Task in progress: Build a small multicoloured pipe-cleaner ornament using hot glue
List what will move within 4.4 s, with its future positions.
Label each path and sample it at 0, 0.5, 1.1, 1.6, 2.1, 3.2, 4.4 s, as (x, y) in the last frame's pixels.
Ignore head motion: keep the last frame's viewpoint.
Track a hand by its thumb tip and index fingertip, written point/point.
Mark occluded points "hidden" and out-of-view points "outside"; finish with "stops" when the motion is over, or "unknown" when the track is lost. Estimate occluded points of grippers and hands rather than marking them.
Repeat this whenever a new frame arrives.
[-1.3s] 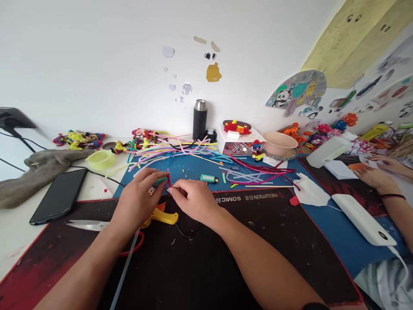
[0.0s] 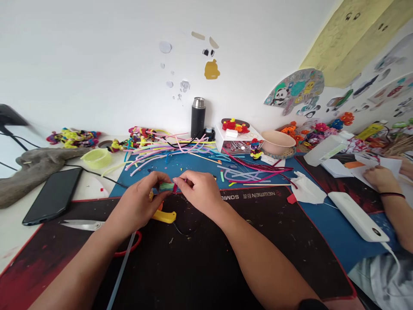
left hand: (170, 189)/(168, 183) (173, 188)/(165, 183) (175, 193)/(175, 185) (175, 183)/(172, 180) (173, 184)/(170, 175) (173, 180)/(168, 180) (174, 180)/(165, 181)

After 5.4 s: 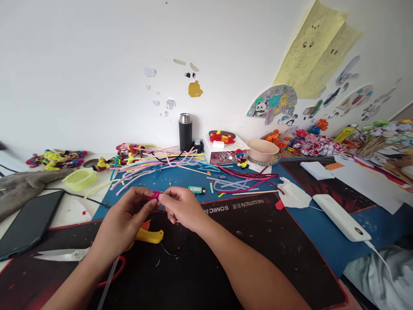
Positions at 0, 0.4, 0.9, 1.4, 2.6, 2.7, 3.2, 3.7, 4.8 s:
small multicoloured pipe-cleaner ornament: (157, 197) (154, 197) (154, 199) (156, 201) (147, 198) (146, 198) (143, 190) (151, 192) (153, 195)
left hand: (158, 199)/(152, 198) (157, 201)/(154, 195) (158, 200)/(156, 197) (158, 201)/(157, 199) (146, 191)/(139, 192) (146, 191)/(139, 192) (142, 188)/(135, 188) (149, 193)/(147, 181) (150, 195)/(150, 189)
right hand: (156, 195)/(162, 204) (152, 195)/(161, 205) (155, 197)/(161, 205) (155, 198)/(162, 206) (151, 196)/(156, 200) (150, 197)/(155, 198) (147, 200)/(153, 195) (147, 203)/(150, 203) (152, 200)/(153, 201)

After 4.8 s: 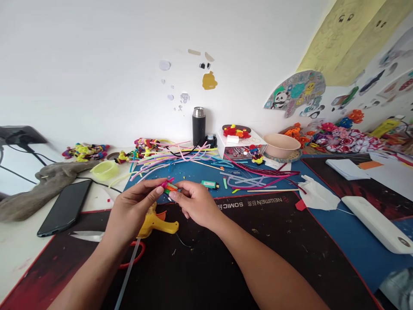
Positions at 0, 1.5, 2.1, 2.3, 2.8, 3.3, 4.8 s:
left hand: (166, 187)/(166, 181) (172, 192)/(175, 177) (172, 189)/(173, 175) (172, 188)/(173, 176) (171, 187)/(170, 182) (170, 186)/(167, 185) (166, 186)/(170, 179)
right hand: (168, 192)/(169, 193) (175, 186)/(174, 190) (177, 186)/(176, 194) (175, 188)/(174, 196) (175, 188)/(174, 196) (174, 190)/(173, 198) (171, 194)/(170, 200)

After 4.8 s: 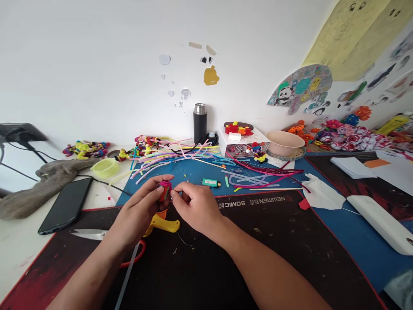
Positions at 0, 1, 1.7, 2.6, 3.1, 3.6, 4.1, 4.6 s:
left hand: (166, 185)/(171, 177) (165, 182)/(166, 186) (168, 183)/(168, 187) (166, 186)/(169, 187) (169, 188)/(172, 189) (169, 188)/(173, 187) (169, 188)/(175, 185) (173, 191)/(173, 179)

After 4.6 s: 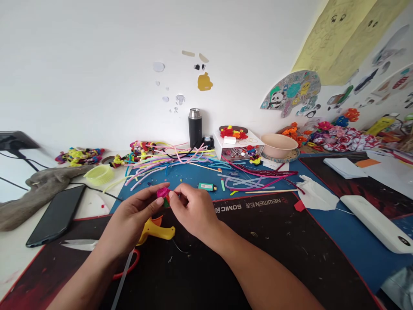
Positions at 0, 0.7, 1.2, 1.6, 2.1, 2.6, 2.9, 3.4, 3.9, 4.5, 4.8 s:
left hand: (167, 196)/(168, 185) (167, 198)/(167, 191) (167, 198)/(168, 190) (166, 197)/(167, 192) (169, 197)/(166, 194) (168, 198)/(167, 194) (167, 198)/(167, 192) (169, 197)/(166, 192) (170, 198)/(164, 194) (169, 196)/(163, 192) (166, 197)/(161, 190)
right hand: (170, 192)/(171, 200) (169, 194)/(170, 202) (168, 194)/(169, 200) (168, 192)/(166, 193) (164, 196)/(163, 198) (163, 197)/(166, 196) (162, 196)/(167, 195) (165, 191)/(167, 194) (159, 196)/(165, 195) (162, 194)/(164, 194) (165, 193)/(163, 191)

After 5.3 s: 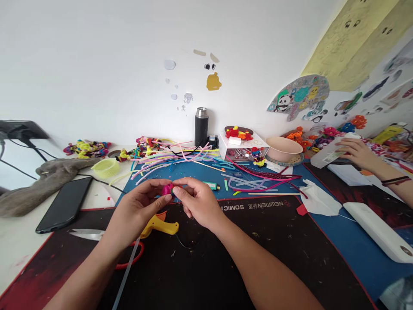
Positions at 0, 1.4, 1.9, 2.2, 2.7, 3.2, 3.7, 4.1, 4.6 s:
left hand: (175, 194)/(171, 185) (174, 195)/(173, 190) (174, 195)/(173, 190) (174, 195)/(173, 190) (176, 195)/(170, 188) (177, 198)/(172, 194) (177, 196)/(173, 189) (174, 191)/(175, 185) (171, 192)/(172, 176)

